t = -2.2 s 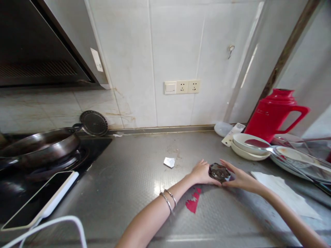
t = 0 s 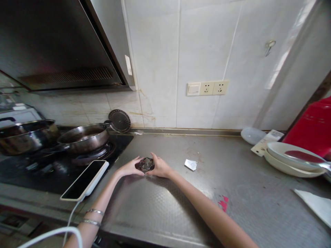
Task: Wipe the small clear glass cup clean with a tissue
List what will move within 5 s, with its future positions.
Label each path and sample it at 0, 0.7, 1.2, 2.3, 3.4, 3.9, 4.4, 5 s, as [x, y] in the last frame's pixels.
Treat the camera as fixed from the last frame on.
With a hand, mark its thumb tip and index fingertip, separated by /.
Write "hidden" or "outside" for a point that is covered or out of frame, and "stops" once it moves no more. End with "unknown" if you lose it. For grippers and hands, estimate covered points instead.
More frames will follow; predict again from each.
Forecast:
small folded white tissue: [191, 165] [191, 165] [190, 164] [186, 169] [147, 174] stops
left hand: [143, 175]/[144, 159] [140, 172]/[140, 156] [178, 172]/[180, 162] [186, 173]/[187, 155] [144, 176]/[141, 181] [149, 177]/[135, 158] [148, 173]/[144, 159] [143, 173]/[144, 159]
right hand: [146, 175]/[151, 152] [159, 164]/[159, 154] [191, 167]/[189, 160] [189, 166]/[188, 167] [154, 171]/[153, 166] [154, 176]/[151, 158] [151, 174]/[147, 159] [151, 173]/[147, 158]

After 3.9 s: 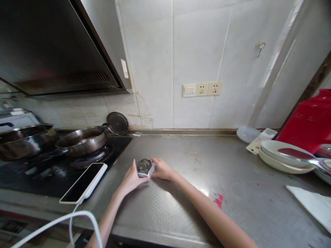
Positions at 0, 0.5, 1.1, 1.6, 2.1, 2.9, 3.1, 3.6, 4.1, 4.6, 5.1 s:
small clear glass cup: [144, 167] [144, 165] [144, 165] [146, 162] [181, 158] [190, 164] [191, 166] [191, 166] [191, 167] [191, 167] [192, 170]
small folded white tissue: [146, 174] [145, 172] [145, 172] [147, 170] [182, 165] [191, 172] [192, 173] [192, 173] [192, 174] [195, 175] [193, 161]
left hand: [147, 178]/[133, 160] [145, 175]/[141, 160] [141, 174]/[141, 161] [144, 171]/[145, 158] [179, 167]/[179, 153] [187, 174]/[189, 159] [188, 175]/[190, 160] [189, 175]/[191, 161] [188, 176]/[190, 161] [189, 178]/[184, 157] [182, 157]/[180, 151]
right hand: [151, 177]/[149, 159] [149, 176]/[144, 161] [149, 174]/[144, 159] [151, 173]/[147, 157] [185, 169]/[181, 152] [195, 177]/[190, 159] [196, 176]/[190, 160] [196, 177]/[190, 161] [197, 178]/[191, 160] [202, 177]/[201, 174] [199, 165]/[201, 166]

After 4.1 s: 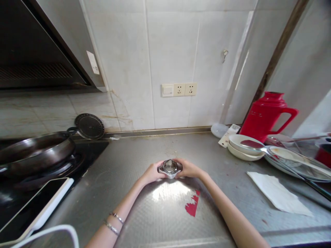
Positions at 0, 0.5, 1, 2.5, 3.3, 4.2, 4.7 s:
small folded white tissue: [171, 176] [174, 176] [171, 163] [169, 167] stops
left hand: [167, 178]/[169, 162] [169, 180]/[164, 158] [160, 159]/[159, 154] [174, 180]/[168, 158] [174, 179]/[169, 160] [174, 179]/[170, 163] [174, 179]/[171, 163]
right hand: [176, 179]/[171, 161] [181, 177]/[180, 174] [177, 166]/[179, 166] [174, 173]/[171, 174] [167, 169]/[173, 173] [168, 170]/[174, 174] [176, 175]/[168, 174]

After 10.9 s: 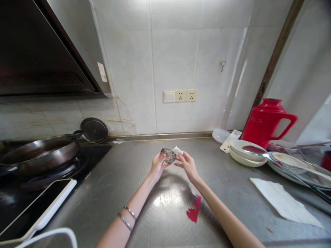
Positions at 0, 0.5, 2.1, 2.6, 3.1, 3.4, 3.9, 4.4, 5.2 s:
small clear glass cup: [168, 156] [165, 163] hidden [165, 162] stops
small folded white tissue: [177, 151] [167, 163] [165, 165] stops
left hand: [166, 154]/[167, 152] [158, 153]/[166, 155] unknown
right hand: [179, 154]/[176, 153] [171, 168]/[166, 165] [171, 176]/[162, 172] [168, 172]/[166, 171] [173, 172]/[169, 173] [168, 177]/[162, 170] [171, 173]/[166, 172] [173, 172]/[168, 173] [166, 174]/[164, 171]

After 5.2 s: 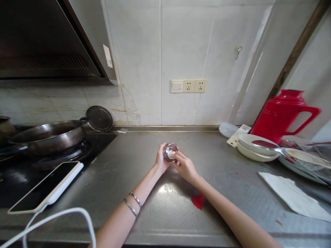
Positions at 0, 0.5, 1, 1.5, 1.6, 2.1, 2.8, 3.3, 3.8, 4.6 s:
right hand: [171, 162]/[169, 160] [175, 161]/[171, 161] [175, 162]/[172, 162] [170, 165]/[164, 161] [169, 163]/[165, 160] [176, 163]/[169, 163] [170, 166]/[165, 163] [175, 164]/[172, 162] [175, 165]/[172, 164] [179, 162]/[170, 162]

